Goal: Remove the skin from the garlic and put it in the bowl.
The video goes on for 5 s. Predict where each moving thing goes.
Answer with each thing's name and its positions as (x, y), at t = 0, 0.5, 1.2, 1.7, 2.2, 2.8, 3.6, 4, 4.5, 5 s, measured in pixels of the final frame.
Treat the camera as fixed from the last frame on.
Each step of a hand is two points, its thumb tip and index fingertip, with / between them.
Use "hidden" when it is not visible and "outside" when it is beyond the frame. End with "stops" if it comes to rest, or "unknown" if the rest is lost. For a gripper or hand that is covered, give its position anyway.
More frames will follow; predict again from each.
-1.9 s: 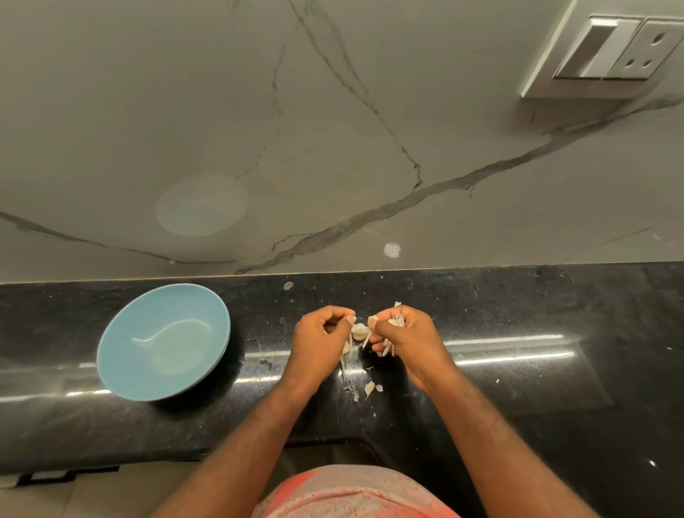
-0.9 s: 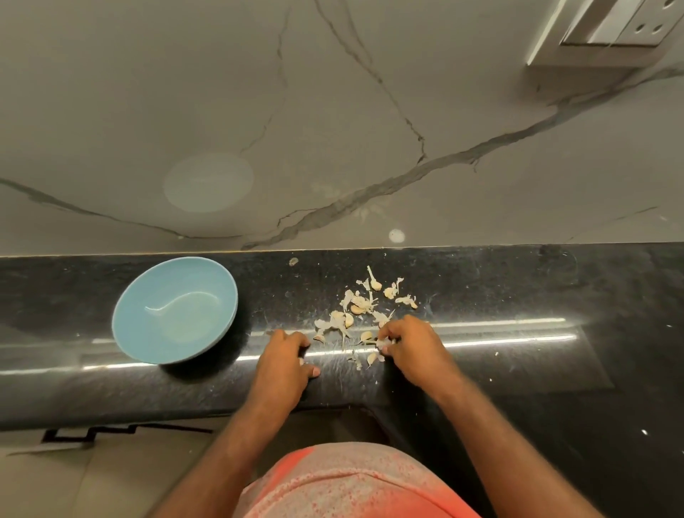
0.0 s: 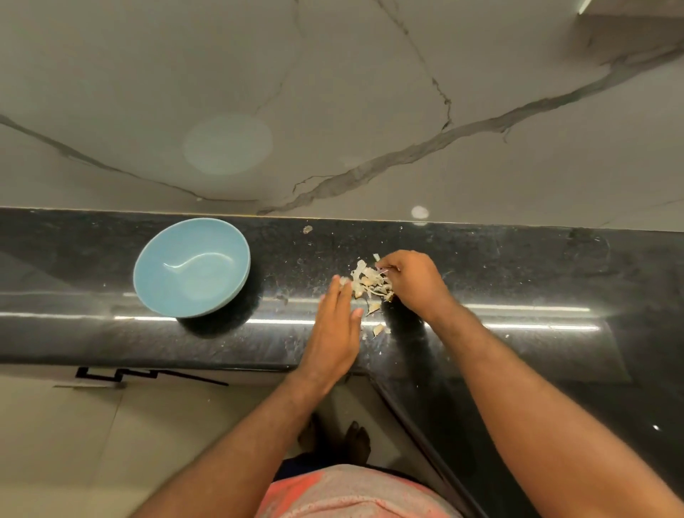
small slender garlic clove: hidden hidden hidden hidden (423, 302) (394, 287) (391, 237) (387, 218) (388, 215) (390, 208)
left hand: (360, 307)/(348, 277) (331, 295)/(337, 301) (346, 303)/(352, 305) (342, 309)/(344, 288) (342, 303)/(347, 298) (395, 288)/(401, 285) (390, 235)/(394, 229) (382, 216)/(391, 213) (383, 214)/(387, 211) (387, 214)/(387, 203)
right hand: (393, 267)/(378, 262) (374, 338)/(376, 322) (403, 313)/(393, 301) (430, 278)/(426, 277) (425, 298)/(422, 286) (399, 288)/(394, 283) (395, 242)/(388, 231) (386, 221)/(384, 222) (391, 218)/(388, 213) (391, 210)/(394, 209)

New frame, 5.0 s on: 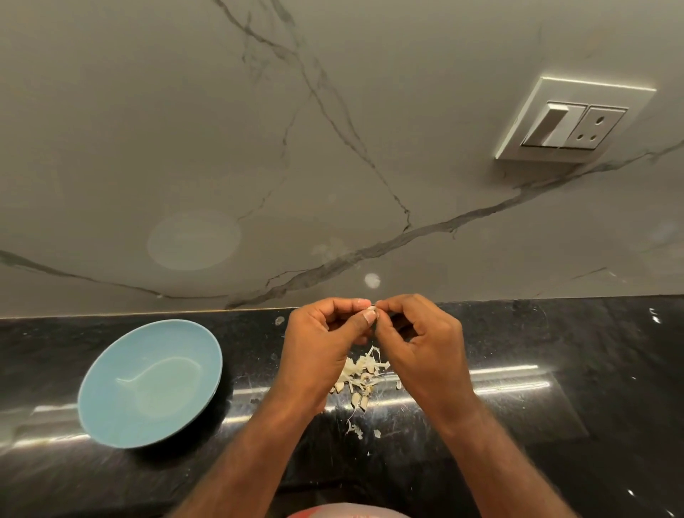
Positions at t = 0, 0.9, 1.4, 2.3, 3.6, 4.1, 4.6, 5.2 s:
small slender garlic clove: (374, 310) (374, 328) (376, 319) (369, 318) (374, 317) (380, 322) (380, 323) (390, 317)
left hand: (372, 316)/(371, 306) (369, 330)/(378, 328) (366, 321)/(374, 312) (360, 315)/(374, 317) (367, 317)/(374, 318) (375, 321)/(381, 318) (383, 324)/(384, 326) (354, 312)/(368, 331)
right hand: (375, 311)/(377, 310) (367, 330)/(373, 336) (375, 322)/(374, 322) (372, 325)/(372, 326) (422, 317)/(400, 309) (383, 327)/(380, 325) (384, 326)/(379, 326) (394, 324)/(391, 323)

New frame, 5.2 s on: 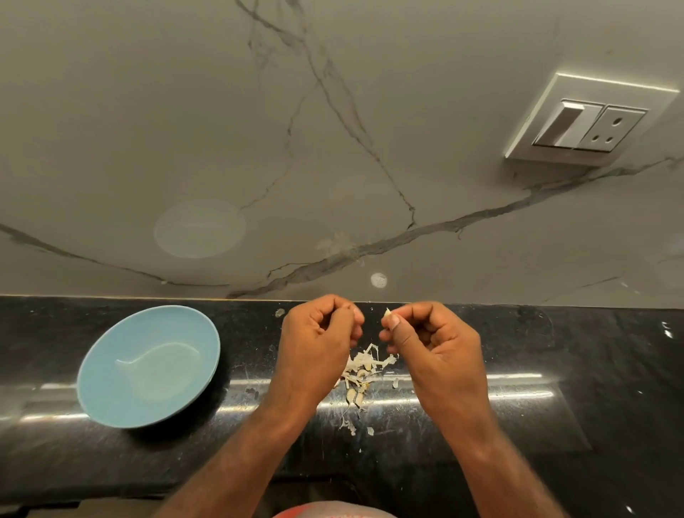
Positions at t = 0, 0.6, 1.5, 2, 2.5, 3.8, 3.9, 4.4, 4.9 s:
left hand: (351, 307)/(364, 326) (374, 320)/(381, 323) (376, 318)/(379, 321) (387, 321)/(383, 326) (368, 324)/(372, 332) (374, 319)/(382, 314) (372, 317)/(382, 314) (387, 322)/(388, 315) (379, 323)/(386, 318)
right hand: (391, 321)/(388, 320) (384, 328)/(377, 321) (384, 324)/(378, 318) (388, 328)/(378, 321) (387, 328)/(372, 326) (385, 322)/(377, 311) (386, 322)/(379, 308) (390, 318)/(384, 318) (386, 326)/(381, 327)

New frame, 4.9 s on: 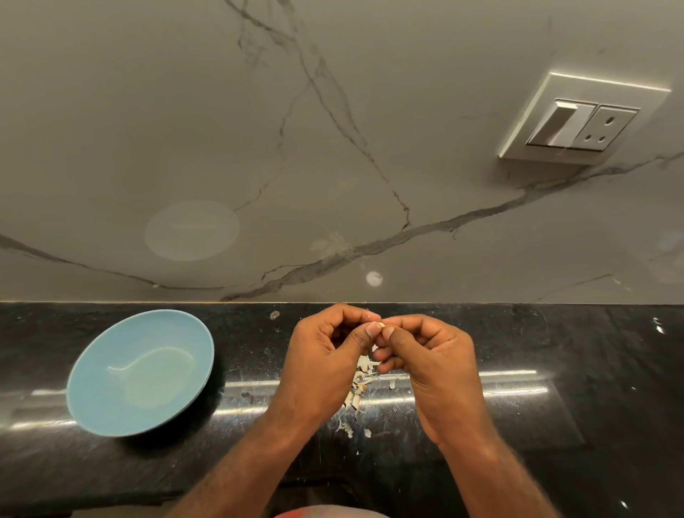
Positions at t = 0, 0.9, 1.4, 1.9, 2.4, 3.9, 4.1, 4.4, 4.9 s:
small slender garlic clove: (381, 326) (375, 322) (352, 306) (368, 326) (371, 327) (143, 354) stops
left hand: (374, 326)/(381, 320) (372, 322)/(380, 321) (347, 307)/(364, 310) (365, 325)/(377, 331) (367, 322)/(376, 326) unknown
right hand: (381, 329)/(377, 330) (377, 325)/(373, 331) (398, 318)/(399, 310) (376, 328)/(370, 320) (372, 333)/(372, 327) (216, 321)/(198, 324) (265, 309)/(254, 327) (376, 363)/(356, 338) (374, 414)/(374, 399)

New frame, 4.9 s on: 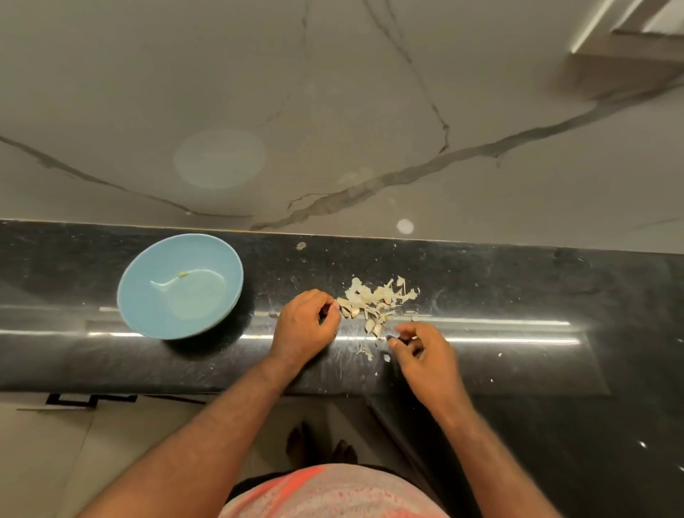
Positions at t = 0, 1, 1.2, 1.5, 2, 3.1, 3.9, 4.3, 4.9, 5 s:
plump pointed garlic clove: (377, 330) (388, 332) (409, 323) (404, 304) (404, 281) (401, 281) (405, 279) (407, 279) (398, 281) (397, 282)
left hand: (336, 303)/(333, 312) (341, 313)/(346, 310) (328, 313)/(339, 302) (394, 303)/(398, 296) (393, 281)/(402, 274) (396, 281)/(407, 278) (398, 281)/(406, 266) (395, 279)/(402, 262) (388, 281)/(393, 269) (388, 281)/(392, 270)
right hand: (394, 341)/(395, 328) (387, 330)/(392, 333) (409, 323)/(406, 318) (411, 309)/(409, 302) (405, 283)/(400, 285) (401, 285)/(401, 290) (437, 271)/(433, 280) (421, 285)/(405, 281) (392, 294)/(396, 270) (396, 292)/(395, 273)

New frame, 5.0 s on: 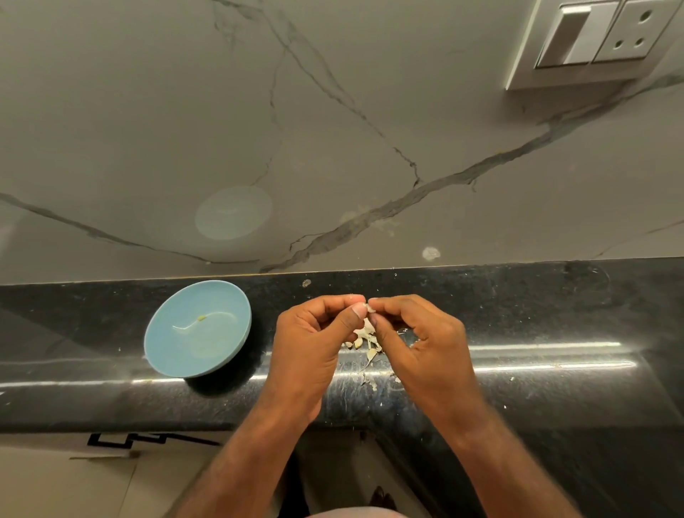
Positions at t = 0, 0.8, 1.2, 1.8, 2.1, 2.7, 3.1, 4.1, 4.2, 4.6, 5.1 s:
plump pointed garlic clove: (368, 309) (357, 297) (358, 299) (371, 309) (369, 303) (369, 305) (361, 301) (374, 302) (372, 295) (364, 300) (351, 290)
left hand: (360, 308)/(364, 298) (353, 302)/(358, 293) (350, 301)/(354, 291) (367, 310)/(367, 304) (364, 310)/(364, 296) (361, 312)/(365, 298) (352, 309)/(358, 292) (364, 303)/(379, 292) (360, 298)/(374, 283) (358, 296)/(374, 294) (348, 293)/(355, 287)
right hand: (371, 318)/(368, 301) (392, 304)/(385, 300) (391, 295)/(388, 284) (374, 312)/(372, 309) (371, 309)/(367, 304) (365, 303)/(370, 311) (366, 307)/(362, 307) (376, 311)/(369, 312) (374, 303)/(366, 306) (366, 306)/(366, 313) (402, 275)/(403, 290)

